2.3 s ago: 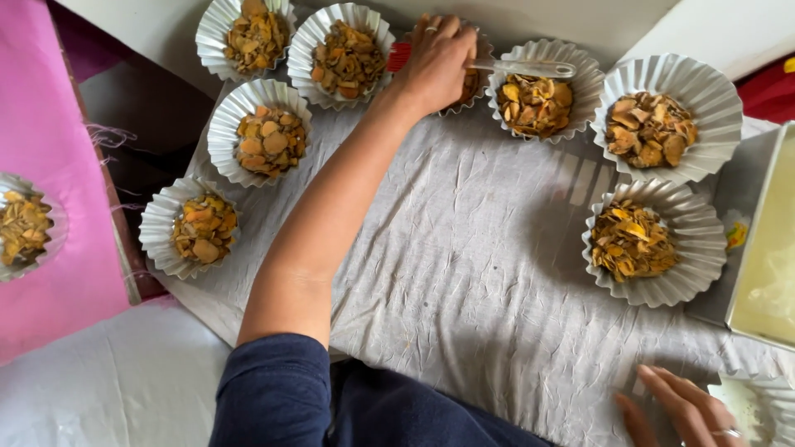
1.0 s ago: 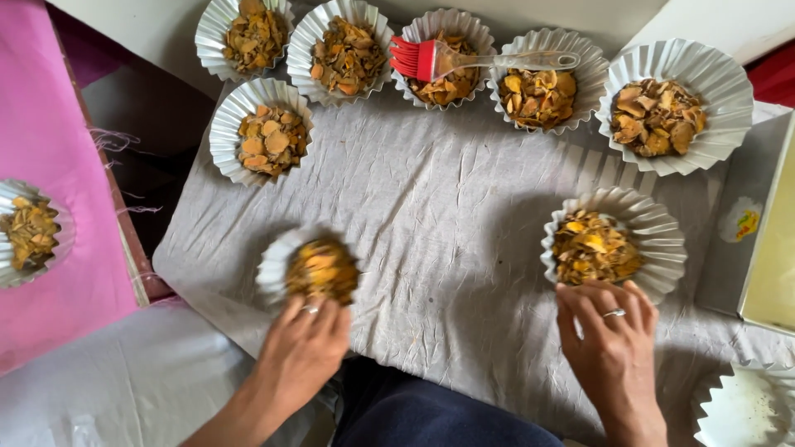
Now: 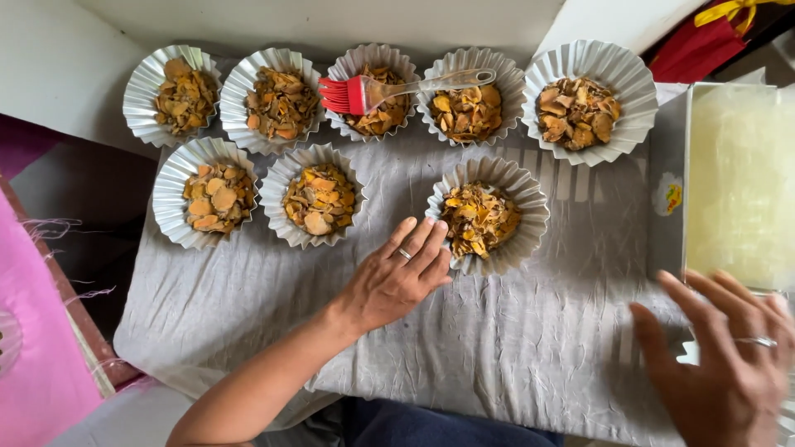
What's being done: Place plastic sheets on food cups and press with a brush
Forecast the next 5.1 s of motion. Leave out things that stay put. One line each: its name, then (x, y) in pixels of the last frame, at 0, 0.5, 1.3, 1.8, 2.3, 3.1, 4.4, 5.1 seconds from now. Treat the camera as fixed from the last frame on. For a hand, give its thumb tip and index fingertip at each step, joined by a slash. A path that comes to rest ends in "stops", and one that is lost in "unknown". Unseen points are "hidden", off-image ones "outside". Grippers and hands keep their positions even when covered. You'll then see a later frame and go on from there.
fluted metal cup: (487, 216) (459, 206) (446, 204) (438, 210) stops
clear plastic pouch: hidden hidden hidden hidden (740, 187) (493, 210) (494, 221) (514, 206)
dried turmeric slices: (479, 220) (458, 213) (448, 212) (437, 222) stops
left hand: (451, 274)/(447, 250) (451, 266)/(432, 249) (454, 273)/(443, 253) (454, 268)/(453, 252) (475, 282)/(466, 242) (497, 251)/(471, 178) (487, 250)/(486, 220) (451, 197)/(459, 175)
right hand: (625, 311)/(657, 281) (695, 371)/(741, 344) (695, 224)/(740, 225) (676, 230)/(711, 191) outside/(792, 247) (472, 255)/(519, 154) (494, 275)/(490, 178) (471, 251)/(530, 144)

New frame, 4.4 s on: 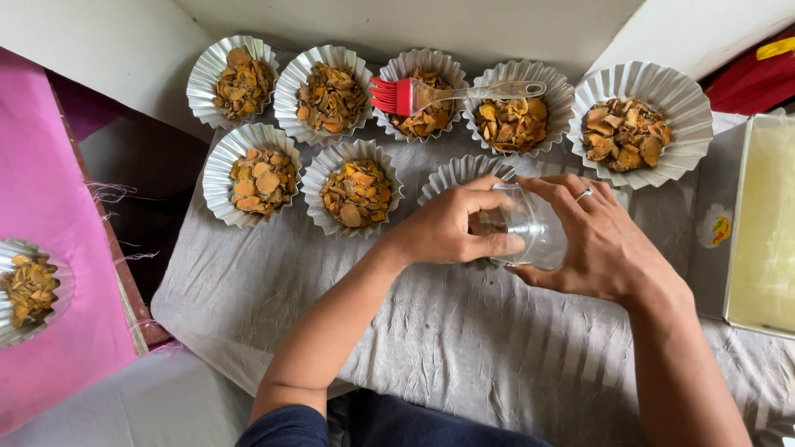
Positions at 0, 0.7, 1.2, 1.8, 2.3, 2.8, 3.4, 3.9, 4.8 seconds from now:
clear plastic pouch: (528, 226) (549, 213) (543, 216) (539, 224) (532, 218) (537, 219) (539, 218) (544, 213) (538, 218)
dried turmeric slices: (482, 210) (482, 210) (482, 210) (483, 210) (456, 178) (529, 204) (548, 222) (560, 215) (547, 225)
left hand: (519, 253)/(519, 225) (487, 198)/(498, 177) (468, 235)/(482, 207) (470, 225)/(485, 197) (493, 214)/(492, 193) (520, 210)/(529, 185) (499, 203)/(522, 175) (481, 237)/(490, 211) (483, 198)/(490, 196)
right hand: (521, 280)/(528, 184) (500, 254)/(573, 153) (508, 289)/(554, 160) (503, 292)/(548, 167) (487, 270)/(536, 168) (486, 270)/(542, 167) (498, 267)/(553, 165) (503, 283)/(564, 156) (501, 270)/(556, 166)

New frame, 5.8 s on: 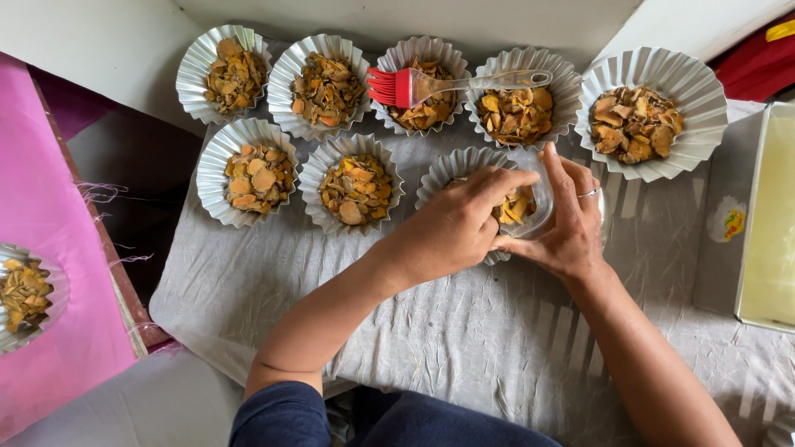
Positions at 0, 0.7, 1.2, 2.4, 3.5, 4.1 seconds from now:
clear plastic pouch: (534, 202) (580, 207) (557, 201) (551, 208) (528, 208) (530, 198)
dried turmeric slices: (515, 206) (573, 213) (557, 204) (557, 210) (494, 197) (524, 210)
left hand: (498, 214)/(536, 170) (505, 203)/(525, 186) (469, 243)/(484, 191) (498, 219)/(495, 194) (501, 211)/(499, 189) (503, 213)/(521, 205)
right hand: (484, 244)/(551, 145) (524, 274)/(611, 153) (535, 266)/(559, 148) (512, 264)/(562, 157) (477, 252)/(532, 160) (485, 246)/(545, 155)

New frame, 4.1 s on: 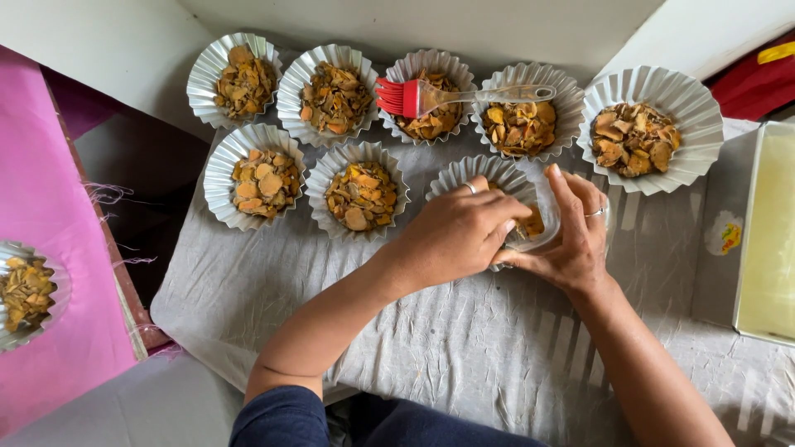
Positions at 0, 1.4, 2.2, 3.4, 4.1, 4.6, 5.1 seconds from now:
clear plastic pouch: (537, 211) (548, 220) (528, 214) (612, 208) (571, 213) (551, 216) (523, 209)
dried turmeric slices: (530, 222) (554, 227) (532, 223) (607, 215) (577, 216) (567, 229) (518, 214)
left hand: (512, 225)/(529, 217) (450, 223)/(475, 210) (494, 206)/(491, 181) (493, 249)/(516, 201) (452, 221)/(492, 206) (495, 217)/(493, 198) (508, 217)/(521, 191)
right hand: (491, 257)/(552, 170) (509, 267)/(559, 175) (488, 257)/(549, 173) (557, 268)/(642, 156) (538, 279)/(588, 157) (515, 272)/(557, 161) (485, 261)/(547, 165)

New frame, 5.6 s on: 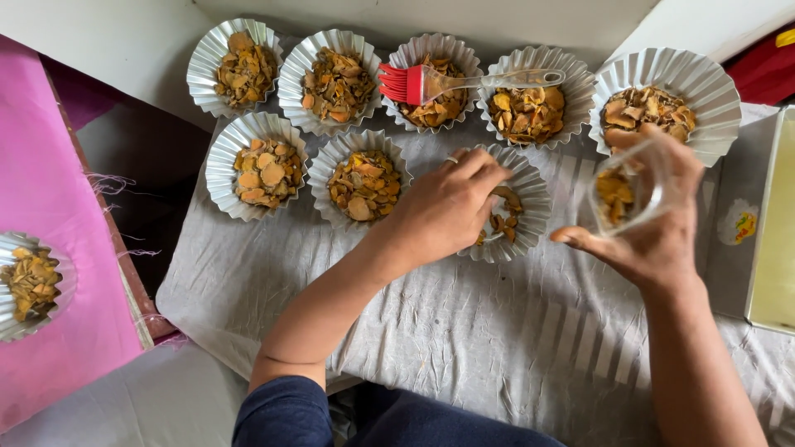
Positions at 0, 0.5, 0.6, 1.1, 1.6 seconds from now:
clear plastic pouch: (627, 189) (602, 196) (604, 195) (597, 200) (573, 204)
dried turmeric slices: (615, 194) (602, 202) (604, 203) (598, 205) (575, 207)
left hand: (492, 200)/(508, 176) (468, 217)/(497, 203) (455, 218)/(490, 200) (459, 212)/(492, 194) (465, 211)/(489, 197)
right hand: (561, 239)/(648, 133) (552, 257)/(624, 141) (554, 260)/(625, 139) (553, 265)/(611, 142) (540, 266)/(584, 151)

